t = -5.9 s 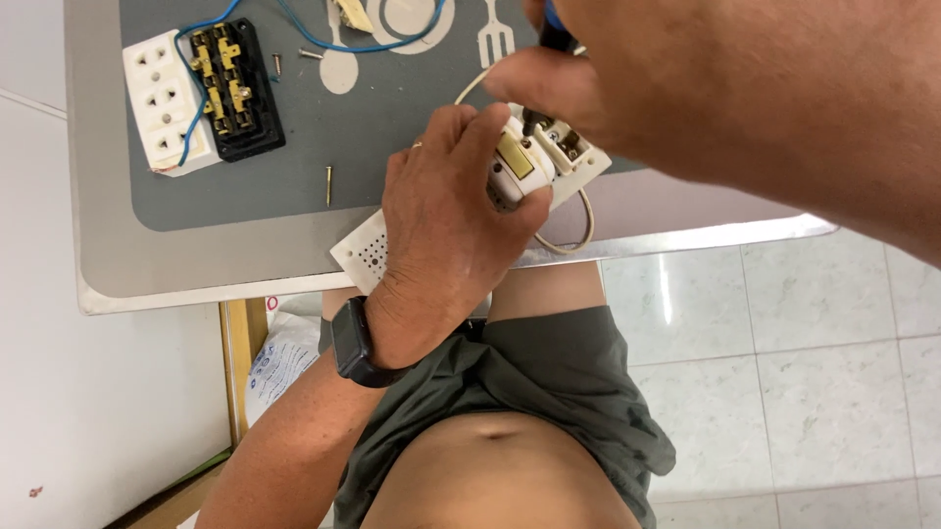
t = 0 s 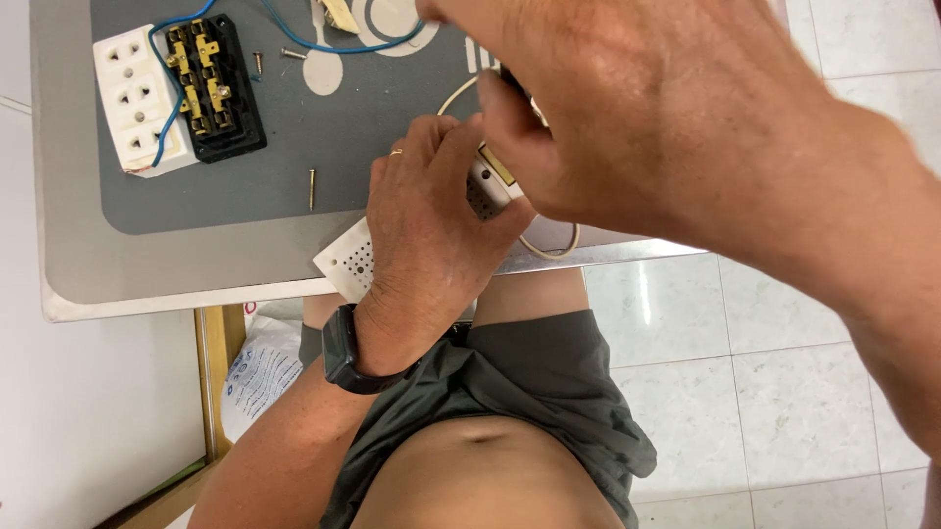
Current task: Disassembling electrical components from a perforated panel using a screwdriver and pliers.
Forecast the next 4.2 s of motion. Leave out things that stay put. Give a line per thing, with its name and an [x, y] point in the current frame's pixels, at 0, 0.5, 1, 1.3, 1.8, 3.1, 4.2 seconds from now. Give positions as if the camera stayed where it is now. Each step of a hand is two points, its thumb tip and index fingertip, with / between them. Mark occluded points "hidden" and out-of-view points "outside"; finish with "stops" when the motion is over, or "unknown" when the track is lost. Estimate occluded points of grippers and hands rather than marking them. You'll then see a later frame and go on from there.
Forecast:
white perforated panel with switch: [448, 210] [452, 214] [449, 214] [466, 203] [469, 216] [470, 226] [509, 230]
black screwdriver with blue cap: [509, 81] [514, 74] [509, 88] [574, 89] [743, 127] [701, 351] [565, 462]
left hand: [518, 200]/[495, 141] [531, 201]/[495, 157] [527, 206]/[490, 165] [543, 223]/[496, 131] [287, 202]/[295, 214] [463, 215]/[532, 155] [521, 208]/[569, 151]
right hand: [536, 55]/[471, 30] [510, 43]/[498, 38] [463, 78]/[507, 46] [532, 63]/[601, 89] [879, 81]/[848, 178] [710, 298]/[708, 271] [513, 377]/[506, 383]

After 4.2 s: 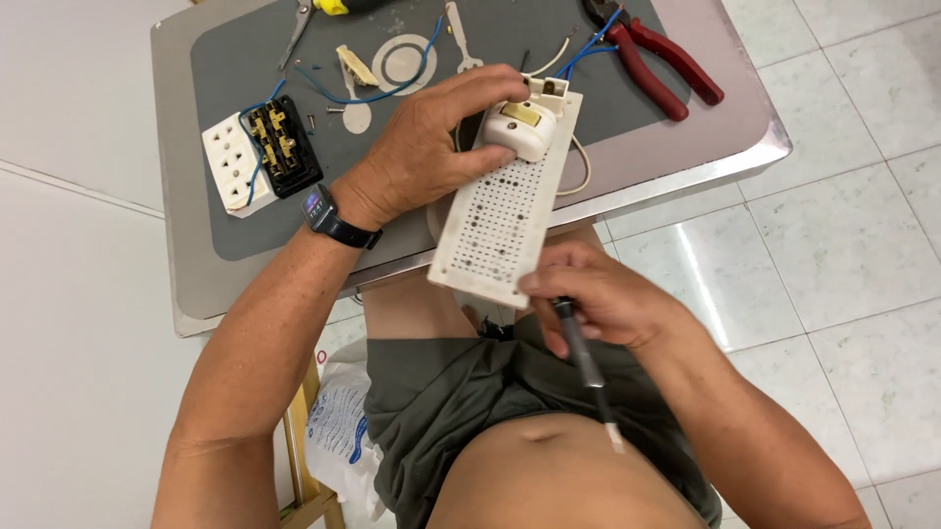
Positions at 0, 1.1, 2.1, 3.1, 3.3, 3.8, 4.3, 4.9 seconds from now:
white perforated panel with switch: [507, 191] [563, 170] [568, 180] [569, 189] [570, 189] stops
black screwdriver with blue cap: [582, 357] [721, 315] [719, 333] [712, 340] [714, 340] [702, 352] [709, 348] [707, 343]
left hand: [501, 154]/[523, 95] [536, 110]/[549, 81] [524, 125]/[545, 85] [519, 141]/[535, 105] [521, 141]/[535, 106] [522, 143]/[537, 100] [520, 146]/[536, 88] [516, 141]/[530, 108]
right hand: [523, 290]/[520, 301] [650, 203]/[623, 257] [650, 237]/[663, 279] [646, 256]/[654, 295] [646, 258]/[647, 295] [639, 258]/[650, 300] [643, 251]/[674, 300] [643, 241]/[663, 290]

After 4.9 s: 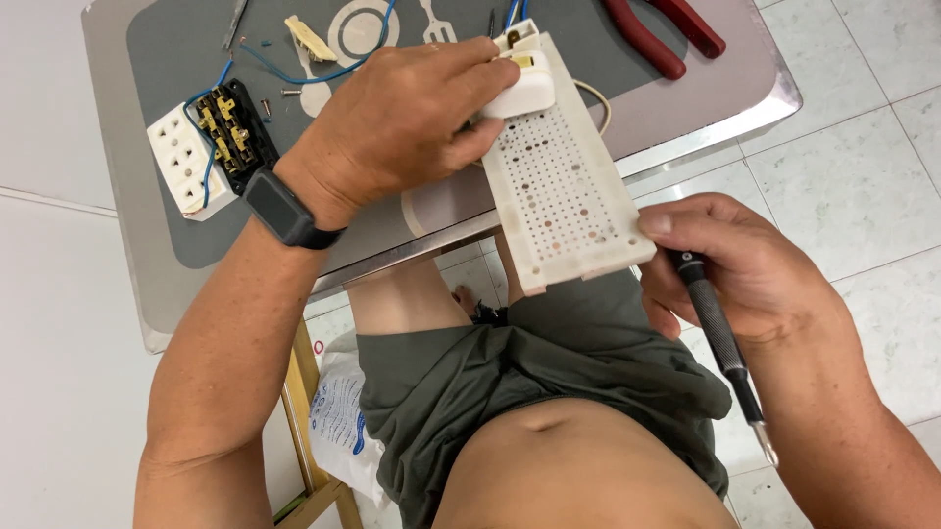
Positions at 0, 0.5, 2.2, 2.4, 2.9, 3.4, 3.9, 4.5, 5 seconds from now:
white perforated panel with switch: [556, 159] [550, 158] [511, 144] [503, 140] [508, 151] [508, 151] [508, 151] [502, 139] [321, 47]
black screwdriver with blue cap: [719, 335] [711, 334] [624, 315] [589, 307] [726, 107] [649, 79] [624, 84] [624, 69] [619, 68]
white three-outlet socket cover: [185, 159] [185, 159] [185, 159] [185, 159] [185, 159] [185, 159] [188, 144] [169, 185] [169, 185]
black socket base with brass contacts and blue wire: [235, 132] [235, 132] [235, 132] [235, 132] [235, 132] [235, 132] [226, 139] [220, 175] [220, 175]
left hand: [494, 116]/[507, 76] [515, 79]/[490, 82] unknown
right hand: [644, 223]/[668, 277] [638, 224]/[670, 279] [571, 240]/[600, 276] [566, 218]/[584, 250] [760, 78]/[753, 102] [653, 77]/[650, 55] [621, 51]/[620, 38] [626, 70]/[629, 49] [662, 43]/[648, 35]

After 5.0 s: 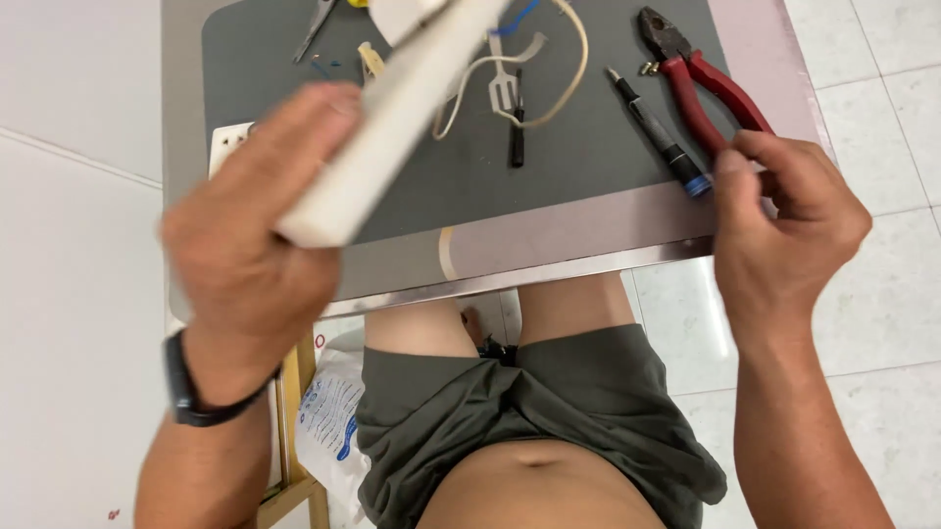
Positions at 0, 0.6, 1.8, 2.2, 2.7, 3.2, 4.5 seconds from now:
white perforated panel with switch: [404, 103] [445, 211] [497, 258] [505, 237] [501, 217] [505, 219] [518, 231]
thin black screwdriver: [518, 125] [566, 153] [570, 273] [596, 294] [614, 330] [608, 319] [624, 385]
left hand: [340, 164]/[341, 120] [439, 293]/[461, 268] [500, 401]/[519, 380] [470, 259]/[482, 188] [464, 198]/[474, 186] [475, 215]/[479, 199] [476, 219]/[491, 177]
right hand: [732, 152]/[719, 142] [590, 151]/[579, 98] [537, 203]/[524, 200] [559, 220]/[554, 213] [586, 261]/[571, 240] [578, 245]/[561, 231] [594, 298]/[584, 286]

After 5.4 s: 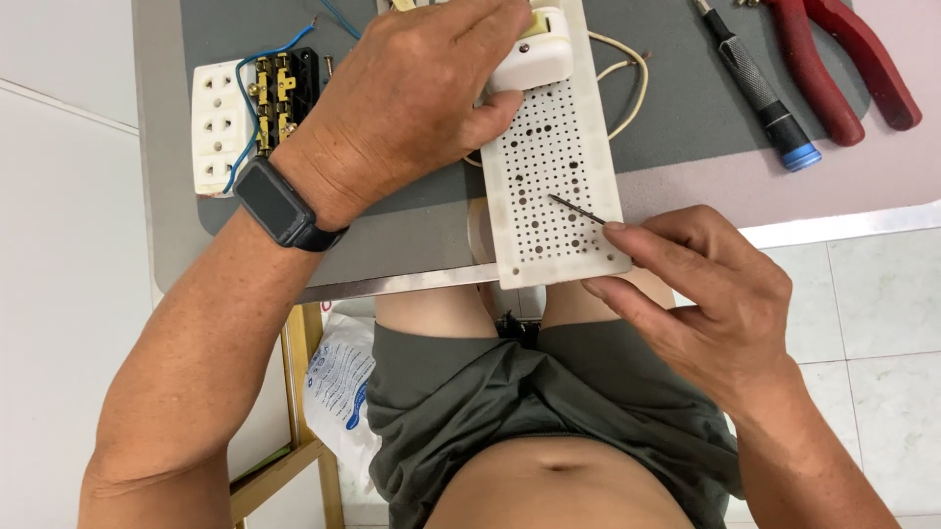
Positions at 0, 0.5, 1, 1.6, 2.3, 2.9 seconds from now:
white perforated panel with switch: [547, 147] [543, 150] [537, 149] [535, 146] [530, 142] [525, 143]
thin black screwdriver: [600, 220] [590, 219] [582, 220] [623, 41] [565, 21] [514, 19]
left hand: [509, 88]/[520, 22] [508, 87]/[515, 34] [505, 94]/[508, 32] [511, 98]/[507, 44] [508, 96]/[508, 53] [498, 87]/[502, 58]
right hand: [589, 275]/[616, 223] [584, 273]/[605, 222] [581, 268]/[599, 225] [596, 33]/[610, 52] outside/[575, 35] outside

